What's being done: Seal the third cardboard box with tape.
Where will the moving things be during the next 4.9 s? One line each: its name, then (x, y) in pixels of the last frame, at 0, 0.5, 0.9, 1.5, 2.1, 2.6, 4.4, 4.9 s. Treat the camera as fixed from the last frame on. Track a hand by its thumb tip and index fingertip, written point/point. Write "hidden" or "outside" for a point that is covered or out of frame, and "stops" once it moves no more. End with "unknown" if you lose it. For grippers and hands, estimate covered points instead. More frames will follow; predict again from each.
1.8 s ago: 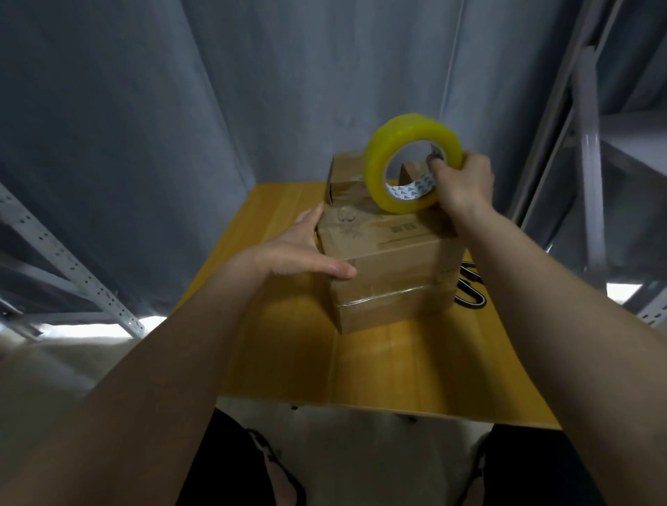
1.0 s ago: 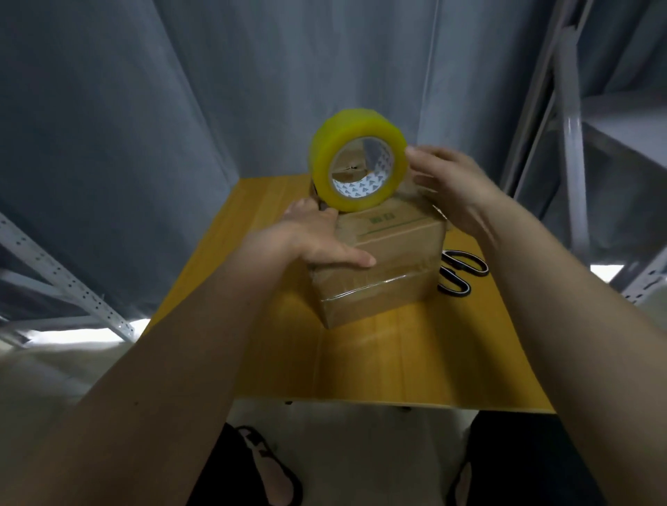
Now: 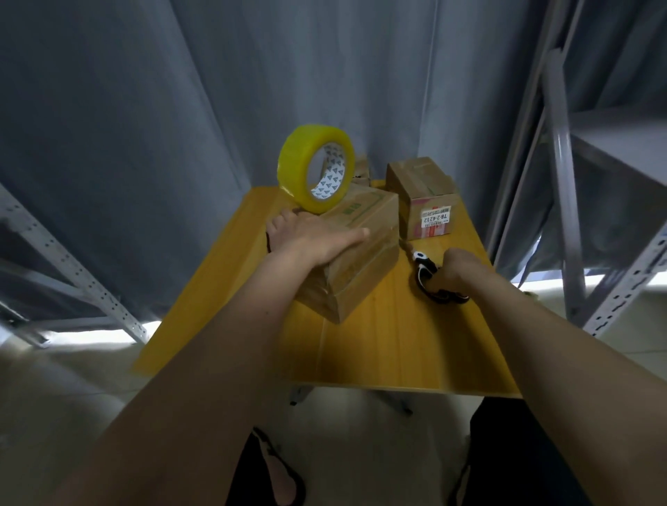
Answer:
yellow tape roll: (316, 169) (319, 168) (304, 165) (296, 164) (294, 164) (291, 162) (264, 166) (246, 226)
black-handled scissors: (425, 267) (399, 220) (389, 223) (380, 218) (354, 209) (347, 209) (440, 234) (429, 272)
left hand: (368, 227)/(300, 215) (317, 178)/(301, 174) (300, 170)/(285, 177) (290, 176)/(273, 180) (289, 179)/(272, 179) (288, 179)/(273, 178) (259, 182)/(249, 201) unknown
right hand: (430, 286)/(441, 276) (384, 238)/(416, 233) (374, 249)/(411, 221) (367, 242)/(407, 226) (349, 224)/(385, 210) (338, 230)/(377, 210) (431, 259)/(473, 246) (430, 287)/(446, 275)

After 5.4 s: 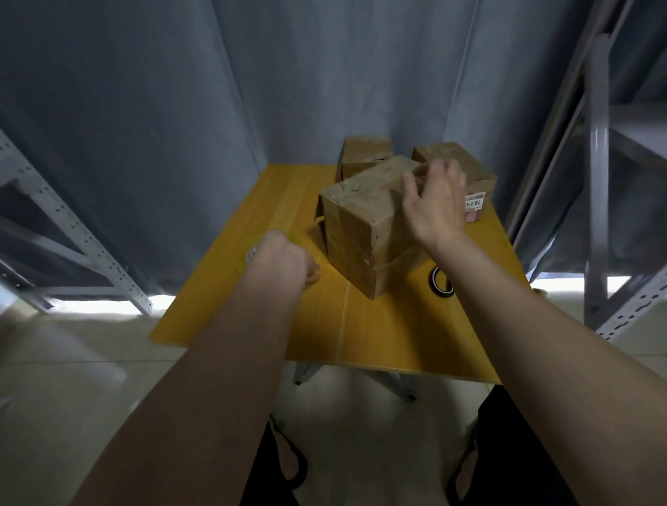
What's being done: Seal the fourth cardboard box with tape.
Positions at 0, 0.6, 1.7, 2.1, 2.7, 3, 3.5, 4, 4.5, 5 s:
brown cardboard box with white shipping label: (375, 224) (385, 194) (364, 229) (385, 230) (358, 237) (356, 231) (372, 231) stops
yellow tape roll: (258, 256) (268, 251) (268, 251) (268, 251) (266, 250) (251, 183) (331, 131) (364, 143) (369, 158) (366, 180)
left hand: (306, 242)/(292, 254) (375, 212)/(335, 147) (380, 216)/(358, 198) (348, 189)/(324, 190) (293, 278)/(279, 254) (286, 208)/(268, 191) (349, 174)/(348, 135) (380, 173)/(377, 148) (381, 167)/(359, 125) (387, 161)/(396, 155)
right hand: (409, 172)/(423, 170) (432, 226)/(422, 212) (416, 177)/(427, 185) (378, 163)/(382, 152) (351, 213)/(345, 198) (346, 197)/(350, 175) (348, 120)/(361, 93) (387, 137)/(385, 131) (393, 145)/(394, 147) (391, 167)/(395, 169)

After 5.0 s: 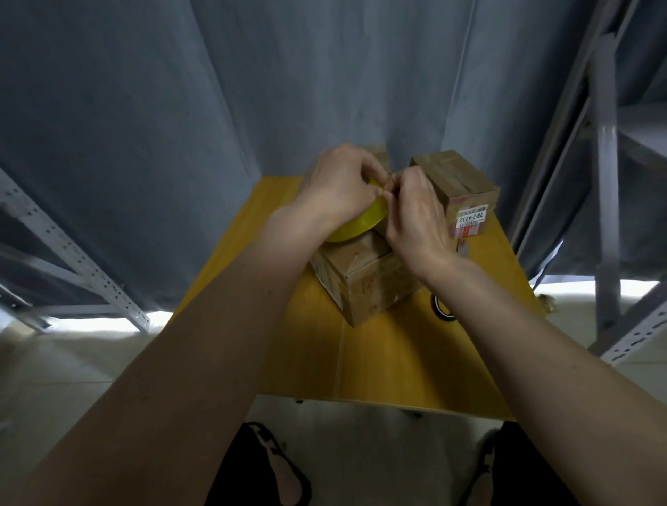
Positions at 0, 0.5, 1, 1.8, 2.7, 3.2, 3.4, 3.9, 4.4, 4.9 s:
brown cardboard box with white shipping label: (365, 263) (365, 263) (365, 263) (365, 263) (348, 265) (340, 260) stops
yellow tape roll: (356, 214) (356, 202) (354, 197) (350, 202) (328, 171) (332, 162) (329, 156) (316, 170) (302, 175) (299, 175)
left hand: (382, 182)/(390, 176) (366, 163)/(370, 163) (364, 138)/(367, 136) (366, 148)/(366, 146) (303, 117)/(301, 116) (297, 177)/(308, 172) (294, 175)/(301, 171) (293, 208)/(288, 206) (283, 218)/(281, 215) (282, 214)/(280, 215)
right hand: (385, 189)/(390, 190) (378, 192)/(379, 193) (378, 157)/(379, 158) (410, 147)/(409, 149) (383, 260)/(356, 210) (356, 171)/(359, 142) (341, 143)/(350, 134) (331, 177)/(338, 171) (320, 177)/(325, 169) (299, 191)/(319, 181)

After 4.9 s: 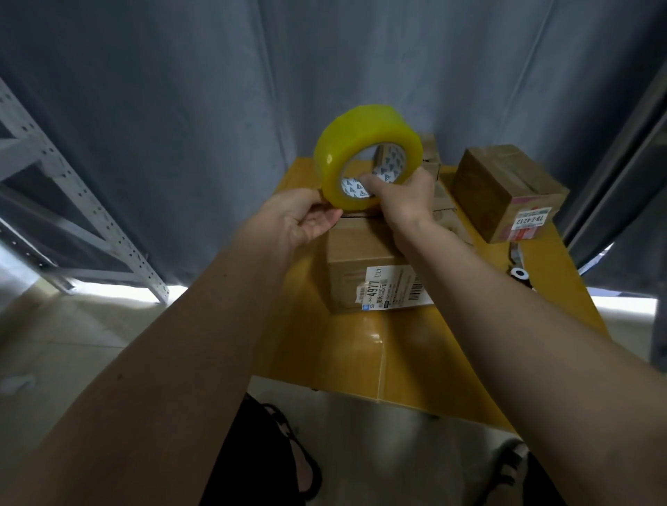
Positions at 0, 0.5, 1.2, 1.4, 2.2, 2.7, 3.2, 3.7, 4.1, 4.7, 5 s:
brown cardboard box with white shipping label: (381, 255) (381, 255) (381, 255) (381, 255) (381, 255) (386, 254) (388, 255) (389, 253) (387, 253) (397, 254) (397, 253)
yellow tape roll: (368, 158) (372, 165) (371, 168) (376, 165) (366, 172) (366, 171) (366, 172) (366, 170) (358, 170) (403, 172) (409, 174)
left hand: (336, 199)/(335, 199) (314, 204)/(317, 203) (316, 228)/(315, 224) (317, 224)/(321, 226) (316, 237)/(316, 234) (343, 236)/(349, 253) (340, 222)/(348, 232) (340, 228)/(354, 220) (333, 227)/(344, 237) (329, 227)/(297, 195) (336, 227)/(299, 170)
right hand: (358, 175)/(380, 166) (372, 173)/(381, 173) (380, 168)/(392, 168) (387, 161)/(381, 175) (379, 165)/(377, 173) (381, 169)/(383, 169) (382, 170)/(383, 173) (369, 183)/(385, 176) (366, 175)/(381, 169) (424, 175)/(437, 168) (431, 177)/(443, 172)

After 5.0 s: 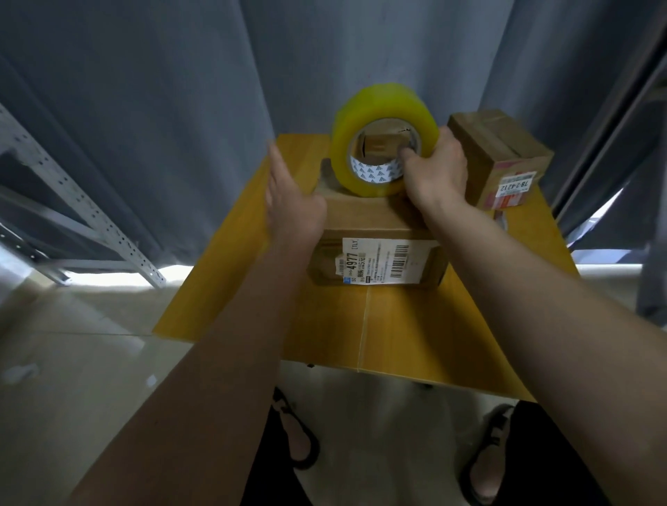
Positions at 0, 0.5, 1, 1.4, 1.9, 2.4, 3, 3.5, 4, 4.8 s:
brown cardboard box with white shipping label: (377, 224) (378, 224) (389, 222) (391, 220) (392, 218) stops
yellow tape roll: (384, 140) (373, 140) (396, 135) (430, 128) (438, 127) (461, 126) (470, 126) (470, 127) (498, 138) (501, 158)
left hand: (312, 199)/(269, 141) (331, 191)/(295, 125) (374, 192)/(312, 131) (373, 192)/(312, 133) (372, 188)/(323, 135) (374, 186)/(319, 134) (374, 184)/(333, 137) (389, 190)/(347, 149) (392, 191)/(344, 156) (416, 199)/(390, 167)
right hand: (406, 142)/(419, 137) (390, 148)/(414, 142) (413, 133)/(430, 131) (452, 119)/(472, 113) (435, 146)/(445, 149) (465, 133)/(466, 132) (449, 138)/(459, 153) (461, 139)/(472, 147) (494, 149)/(507, 157) (496, 162)/(503, 172)

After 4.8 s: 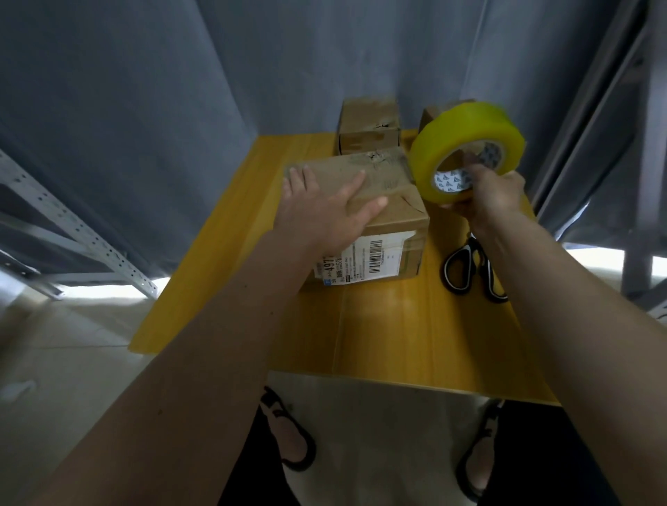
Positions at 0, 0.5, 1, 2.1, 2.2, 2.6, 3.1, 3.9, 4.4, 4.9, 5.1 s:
brown cardboard box with white shipping label: (356, 217) (357, 215) (354, 215) (303, 221) (303, 221) (306, 221) (305, 224) (308, 234) stops
yellow tape roll: (466, 153) (467, 158) (463, 170) (404, 200) (398, 202) (393, 205) (395, 203) (406, 202) stops
black-handled scissors: (473, 257) (473, 257) (473, 257) (473, 257) (473, 257) (473, 257) (473, 257) (473, 257) (516, 278) (554, 327) (548, 334)
left hand: (382, 201)/(357, 168) (440, 224)/(402, 161) (433, 233)/(410, 157) (378, 241)/(364, 171) (376, 242)/(362, 174) (382, 241)/(368, 176) (385, 242)/(366, 197) (390, 239)/(363, 210) (407, 207)/(380, 198) (391, 203)/(369, 210) (380, 241)/(352, 175)
right hand: (465, 157)/(474, 167) (463, 163)/(469, 169) (425, 189)/(427, 192) (418, 195)/(441, 168) (408, 193)/(416, 146) (402, 187)/(386, 163) (417, 194)/(409, 151) (442, 216)/(460, 177) (477, 262)/(490, 210) (448, 268)/(460, 278) (426, 266)/(428, 256)

